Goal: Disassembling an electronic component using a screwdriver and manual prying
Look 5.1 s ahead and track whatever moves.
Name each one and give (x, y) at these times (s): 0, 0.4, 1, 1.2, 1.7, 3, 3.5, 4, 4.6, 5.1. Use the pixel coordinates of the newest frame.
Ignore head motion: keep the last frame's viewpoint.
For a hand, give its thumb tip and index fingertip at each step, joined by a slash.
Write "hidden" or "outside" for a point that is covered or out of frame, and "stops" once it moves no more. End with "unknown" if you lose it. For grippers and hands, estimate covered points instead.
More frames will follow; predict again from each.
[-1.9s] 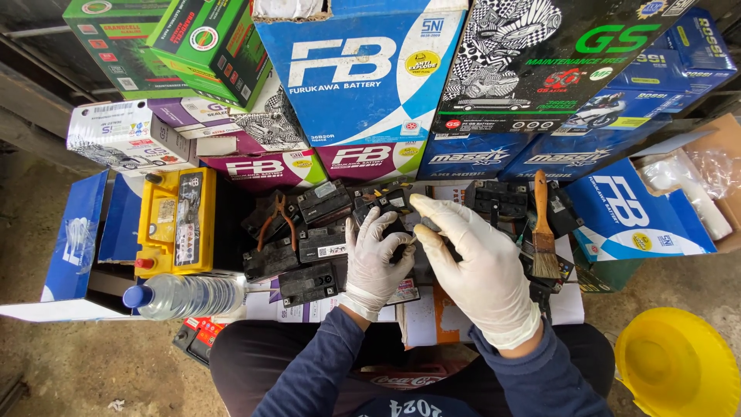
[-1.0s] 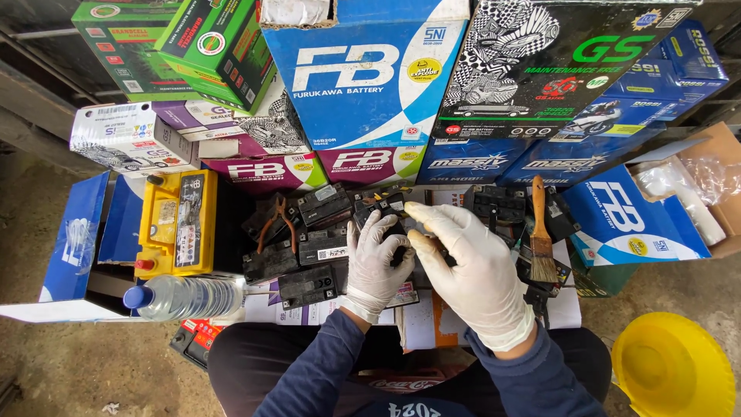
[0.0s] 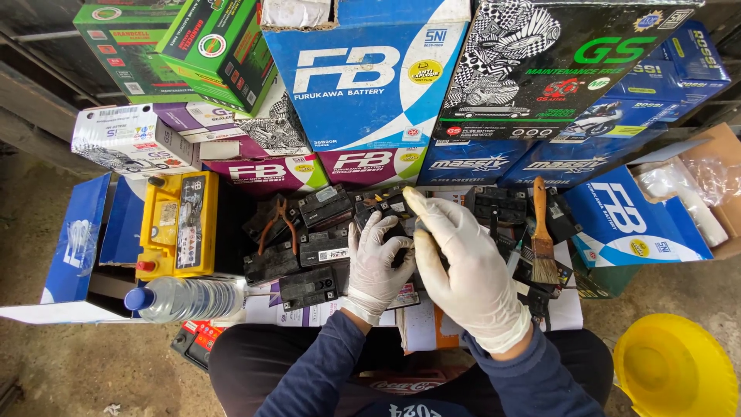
right hand: (419, 228)/(405, 194) (410, 227)/(411, 195) (412, 228)/(390, 194) (407, 226)/(395, 199) (411, 229)/(399, 195) (409, 229)/(417, 197) (413, 240)/(401, 203) (408, 226)/(399, 192) (405, 226)/(417, 196) (411, 228)/(407, 178)

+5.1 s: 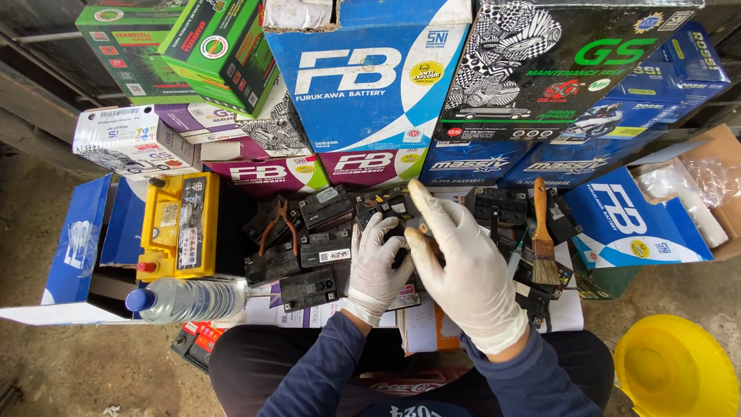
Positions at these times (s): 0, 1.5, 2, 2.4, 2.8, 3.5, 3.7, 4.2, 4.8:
screwdriver with gray and orange handle: (421, 232) (428, 228) (426, 223) (435, 225) (421, 232) (420, 234) (417, 237) (433, 232) (420, 241)
right hand: (412, 229)/(409, 179) (432, 231)/(415, 189) (425, 224)/(415, 182) (426, 226)/(426, 192) (411, 238)/(404, 199) (425, 242)/(402, 200) (410, 238)/(401, 206) (432, 235)/(427, 201) (412, 246)/(409, 219)

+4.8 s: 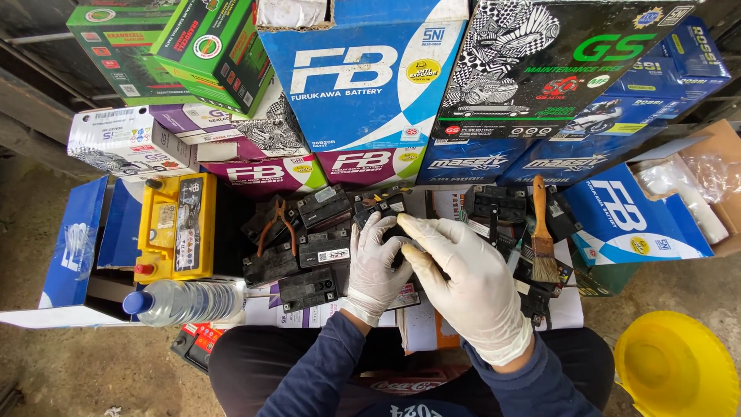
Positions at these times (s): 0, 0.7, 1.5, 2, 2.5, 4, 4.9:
right hand: (409, 246)/(405, 218) (407, 239)/(404, 211) (411, 241)/(410, 214) (417, 241)/(411, 195) (401, 242)/(394, 206) (416, 234)/(420, 207) (418, 241)/(407, 206)

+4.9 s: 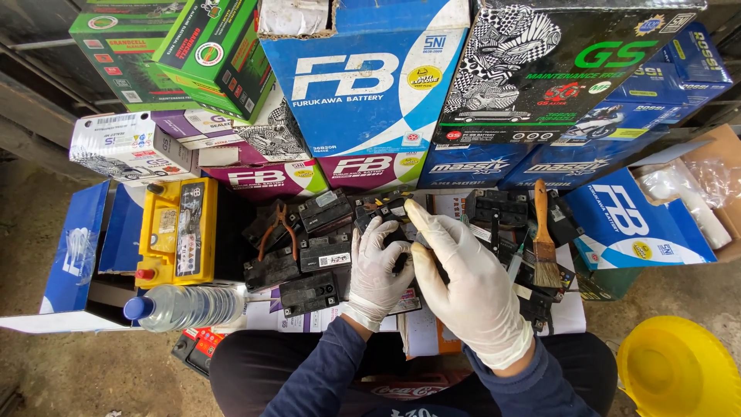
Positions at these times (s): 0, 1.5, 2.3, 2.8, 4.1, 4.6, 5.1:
right hand: (419, 246)/(407, 211) (431, 254)/(416, 211) (418, 242)/(419, 217) (409, 243)/(421, 223) (418, 252)/(410, 219) (410, 243)/(413, 215) (410, 244)/(410, 208)

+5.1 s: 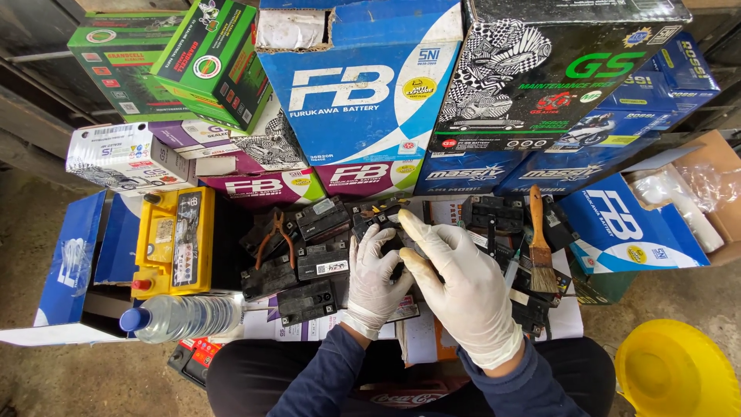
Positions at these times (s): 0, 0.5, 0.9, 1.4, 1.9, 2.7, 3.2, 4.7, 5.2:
screwdriver with gray and orange handle: (415, 247) (421, 250) (429, 245) (426, 249) (420, 240) (414, 248) (417, 247) (466, 239) (457, 222)
left hand: (408, 269)/(403, 261) (410, 267)/(406, 257) (407, 270)/(407, 258) (410, 267)/(410, 257) (408, 270)/(406, 259) (412, 267)/(406, 254) (410, 268)/(404, 259) (408, 268)/(406, 248) (394, 249)/(381, 222)
right hand: (407, 251)/(407, 215) (414, 254)/(406, 220) (414, 246)/(422, 218) (433, 252)/(418, 211) (414, 238)/(414, 208) (408, 251)/(399, 217) (411, 249)/(406, 217) (477, 238)/(499, 210) (467, 221)/(486, 199)

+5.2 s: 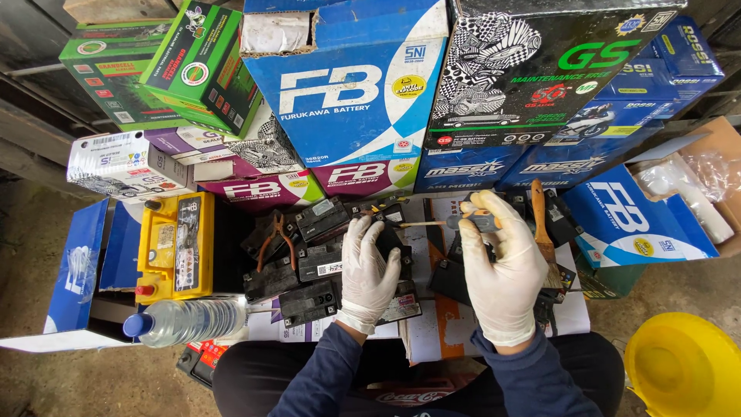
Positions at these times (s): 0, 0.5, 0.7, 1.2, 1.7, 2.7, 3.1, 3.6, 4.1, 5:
screwdriver with gray and orange handle: (456, 222) (434, 212) (421, 206) (414, 204) (407, 203) (395, 194) (386, 192) (381, 186) (377, 189) (386, 198)
left hand: (396, 249)/(381, 223) (395, 242)/(372, 207) (395, 242)/(372, 207) (394, 242)/(372, 208) (396, 243)/(373, 209) (398, 244)/(379, 214) stops
right hand: (467, 221)/(485, 197) (433, 210)/(447, 185) (420, 203)/(433, 179) (411, 205)/(421, 181) (405, 207)/(406, 181) (384, 193)/(378, 161) (375, 185)/(371, 155) (366, 183)/(361, 155) (368, 183)/(357, 154) (376, 194)/(372, 167)

